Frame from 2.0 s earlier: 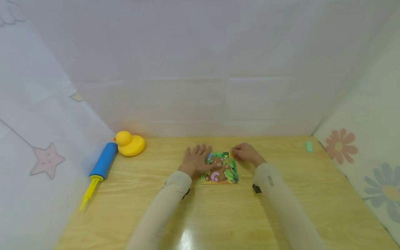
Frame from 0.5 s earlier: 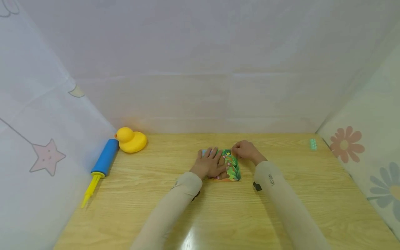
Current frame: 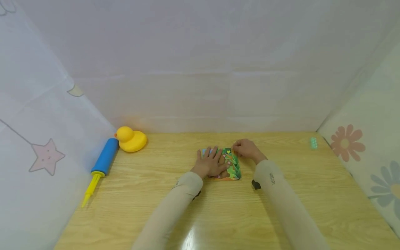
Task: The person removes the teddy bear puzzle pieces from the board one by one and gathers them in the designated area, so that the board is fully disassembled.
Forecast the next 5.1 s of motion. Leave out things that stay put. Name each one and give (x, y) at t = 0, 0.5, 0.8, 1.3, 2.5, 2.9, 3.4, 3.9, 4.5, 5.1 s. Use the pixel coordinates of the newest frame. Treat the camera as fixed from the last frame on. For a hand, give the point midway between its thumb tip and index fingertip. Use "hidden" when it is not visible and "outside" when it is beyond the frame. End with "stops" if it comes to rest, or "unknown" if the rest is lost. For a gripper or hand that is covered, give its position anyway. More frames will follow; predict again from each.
green puzzle piece with yellow bird: (229, 152) (229, 152) (231, 152) (242, 150) (282, 152) stops
right hand: (228, 149) (228, 150) (227, 148) (238, 144) (278, 145) (280, 147) (282, 146) (283, 146) (279, 143) (253, 139)

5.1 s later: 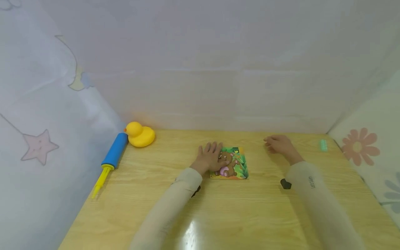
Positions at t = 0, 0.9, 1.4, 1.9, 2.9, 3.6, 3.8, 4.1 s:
puzzle piece with bear's head and leaves: (226, 152) (226, 152) (226, 152) (226, 152) (227, 151) (230, 150) (232, 149) (238, 148)
right hand: (260, 139) (229, 147) (230, 152) (230, 153) (226, 151) (230, 148) (232, 146) (238, 145)

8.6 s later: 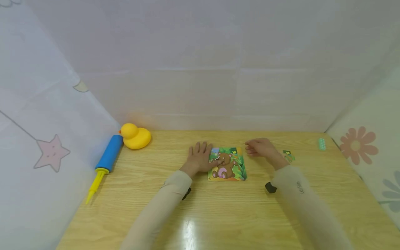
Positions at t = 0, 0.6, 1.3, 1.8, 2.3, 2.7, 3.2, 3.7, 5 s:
right hand: (242, 143) (225, 143) (216, 144) (217, 145) (217, 147) (216, 147) stops

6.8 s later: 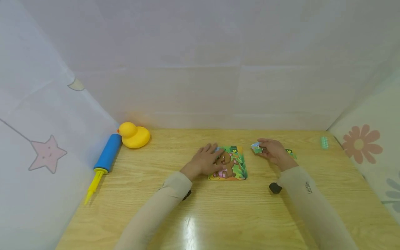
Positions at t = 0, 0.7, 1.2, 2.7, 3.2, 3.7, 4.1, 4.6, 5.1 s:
right hand: (254, 142) (258, 140) (259, 141) (236, 154) stops

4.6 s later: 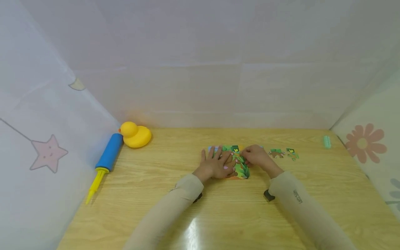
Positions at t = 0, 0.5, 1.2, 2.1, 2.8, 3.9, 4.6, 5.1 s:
puzzle piece with bear's paw and foliage: (239, 159) (238, 159) (239, 158) (240, 159) (266, 156) (299, 167) (301, 168) (302, 169)
right hand: (235, 154) (236, 154) (235, 155) (236, 153) (258, 149) (294, 159) (300, 159) (305, 159)

